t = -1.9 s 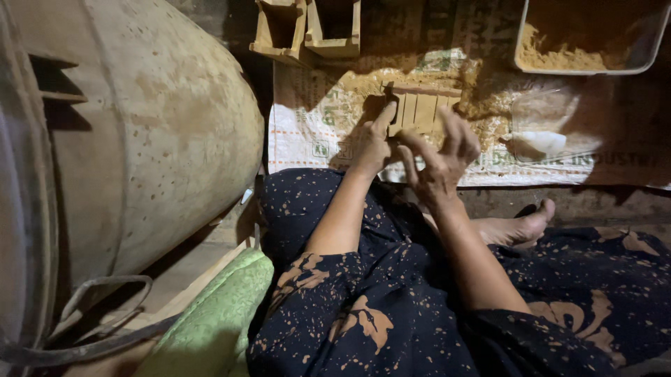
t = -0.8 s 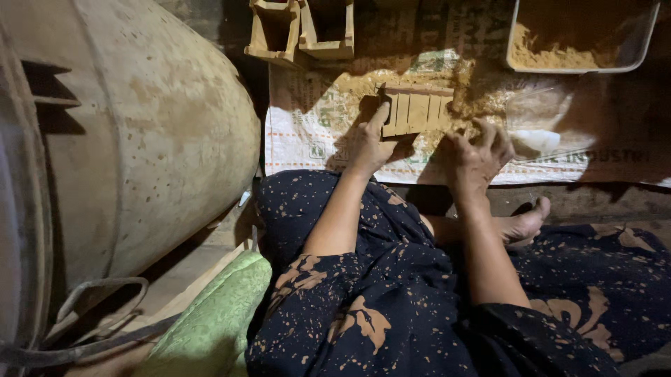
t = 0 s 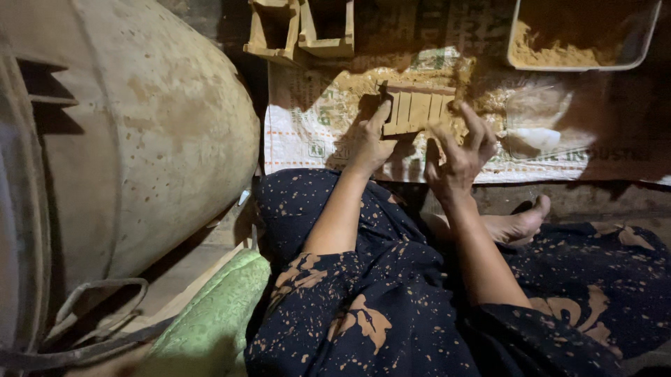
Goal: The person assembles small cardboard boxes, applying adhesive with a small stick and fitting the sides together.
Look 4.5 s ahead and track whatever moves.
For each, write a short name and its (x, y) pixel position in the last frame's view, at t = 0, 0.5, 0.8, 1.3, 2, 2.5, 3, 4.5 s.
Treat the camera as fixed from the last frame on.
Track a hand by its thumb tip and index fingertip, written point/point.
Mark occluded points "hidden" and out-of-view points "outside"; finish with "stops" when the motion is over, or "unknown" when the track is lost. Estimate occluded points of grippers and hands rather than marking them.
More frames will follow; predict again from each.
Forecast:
small white glue bottle: (535, 140) (535, 140) (535, 140) (535, 140) (535, 140) (536, 123) (526, 143) (392, 152)
right hand: (432, 126)/(431, 127) (412, 141)/(401, 140) (457, 139)/(460, 139) (423, 124)/(431, 135) (389, 148)/(387, 133) (516, 132)/(515, 116) (517, 150)/(532, 137) (404, 151)/(403, 148)

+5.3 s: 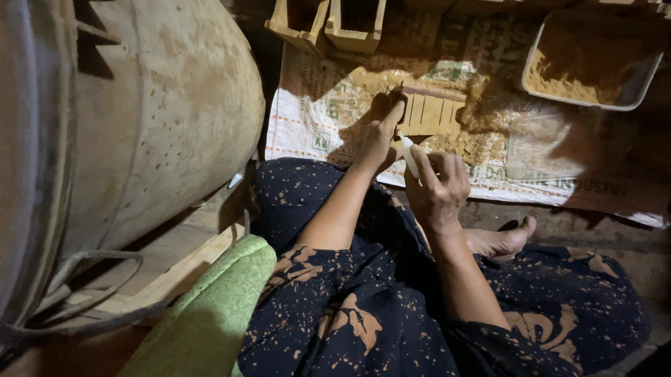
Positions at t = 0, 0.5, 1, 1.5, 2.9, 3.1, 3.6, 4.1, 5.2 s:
small slatted tan box: (430, 110) (430, 110) (430, 112) (428, 113) (427, 113) (425, 112) (434, 107) (415, 116) (408, 118)
small white glue bottle: (411, 157) (410, 158) (420, 156) (429, 155) (464, 154) (490, 156) (549, 154) (553, 150) (553, 150)
left hand: (400, 132)/(403, 105) (402, 129)/(404, 108) (407, 145)/(400, 107) (411, 138)/(407, 104) (410, 141)/(401, 109) (412, 141)/(406, 102) (416, 141)/(417, 93) (412, 150)/(425, 124) (413, 153)/(421, 131)
right hand: (417, 159)/(412, 152) (416, 159)/(410, 152) (426, 160)/(421, 153) (435, 157)/(432, 153) (466, 155)/(466, 150) (484, 163)/(498, 156) (534, 161)/(565, 155) (533, 236)/(576, 237) (451, 225)/(465, 212)

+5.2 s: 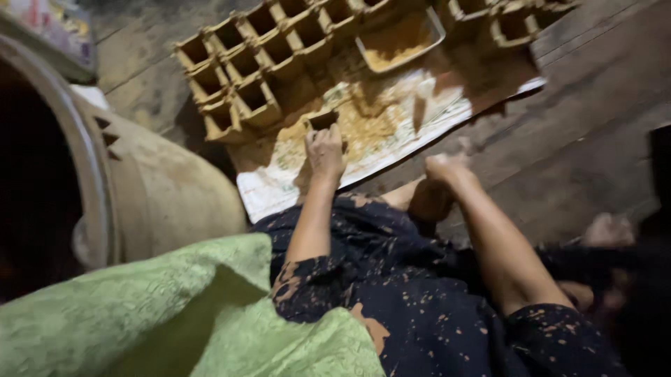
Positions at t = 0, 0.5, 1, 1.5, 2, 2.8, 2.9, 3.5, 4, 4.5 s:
small slatted tan box: (324, 128) (314, 135) (351, 154) (371, 134) (333, 147) (305, 134) (303, 139) (304, 145) stops
left hand: (345, 146)/(337, 129) (331, 157)/(314, 152) (328, 147)/(332, 149) (332, 122)/(345, 131) (324, 144)/(323, 143) (290, 139)/(284, 142) (293, 142)/(292, 144) (313, 148)/(300, 150) (324, 149)/(302, 159) (318, 153)/(295, 165)
right hand: (423, 183)/(427, 169) (410, 154)/(406, 149) (399, 126)/(387, 122) (397, 125)/(390, 119) (396, 99)/(393, 87) (384, 63)/(385, 62) (379, 55)/(380, 55) (409, 116)/(410, 113) (415, 116)/(415, 115) (403, 126)/(402, 121)

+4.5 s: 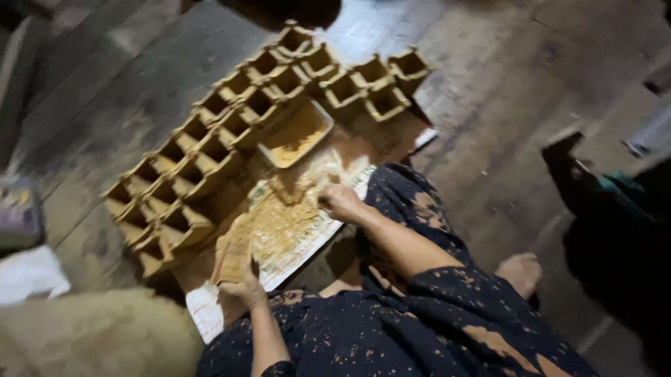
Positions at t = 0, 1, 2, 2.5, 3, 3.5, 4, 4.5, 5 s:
small slatted tan box: (233, 258) (245, 261) (272, 246) (275, 248) (249, 213) (267, 247) stops
left hand: (249, 258)/(232, 274) (262, 255)/(238, 254) (277, 255)/(266, 255) (286, 253)/(266, 249) (271, 264)/(253, 262) (279, 255)/(266, 254) (275, 259)/(265, 258) stops
right hand: (320, 208)/(318, 202) (315, 215)/(312, 206) (278, 248)/(284, 237) (290, 236)/(297, 234) (175, 281)/(172, 272) (292, 235)/(293, 230) (280, 241)/(286, 233) (297, 249)/(275, 239) (298, 232)/(288, 231)

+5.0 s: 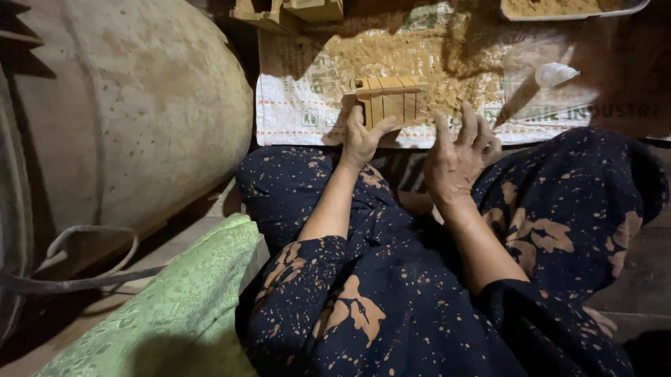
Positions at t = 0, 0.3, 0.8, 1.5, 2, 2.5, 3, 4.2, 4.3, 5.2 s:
small slatted tan box: (390, 102) (389, 99) (391, 84) (394, 83) (393, 84) (401, 80) (404, 83) (405, 81) stops
left hand: (385, 122)/(371, 116) (387, 117)/(373, 102) (358, 95)/(361, 84) (379, 93)/(375, 71) (381, 93)/(377, 71) (410, 122)/(390, 95) (409, 114)/(393, 92) (404, 110)/(393, 92) (410, 112)/(394, 93) (412, 107)/(396, 84)
right hand: (444, 126)/(435, 115) (432, 136)/(418, 133) (442, 106)/(448, 105) (413, 100)/(406, 97) (416, 117)/(399, 104) (464, 113)/(471, 107) (459, 98)/(463, 98) (464, 99)/(475, 86) (477, 114)/(483, 104) (458, 106)/(459, 110)

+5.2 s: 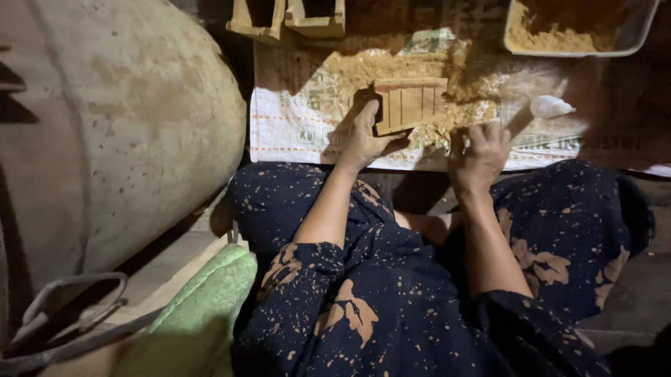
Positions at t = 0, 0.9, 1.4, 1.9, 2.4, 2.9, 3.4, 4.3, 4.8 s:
small slatted tan box: (409, 105) (410, 104) (411, 99) (432, 94) stops
left hand: (415, 134)/(400, 111) (394, 132)/(388, 117) (395, 128)/(383, 103) (423, 128)/(417, 88) (417, 142)/(409, 106) (409, 126)/(405, 95) (406, 130)/(407, 93) (409, 120)/(408, 95) (410, 123)/(407, 97)
right hand: (457, 132)/(459, 136) (386, 139)/(386, 126) (464, 139)/(466, 136) (459, 125)/(463, 128) (396, 125)/(403, 108) (470, 137)/(473, 131) (447, 128)/(451, 132) (395, 130)/(399, 115) (404, 130)/(406, 112)

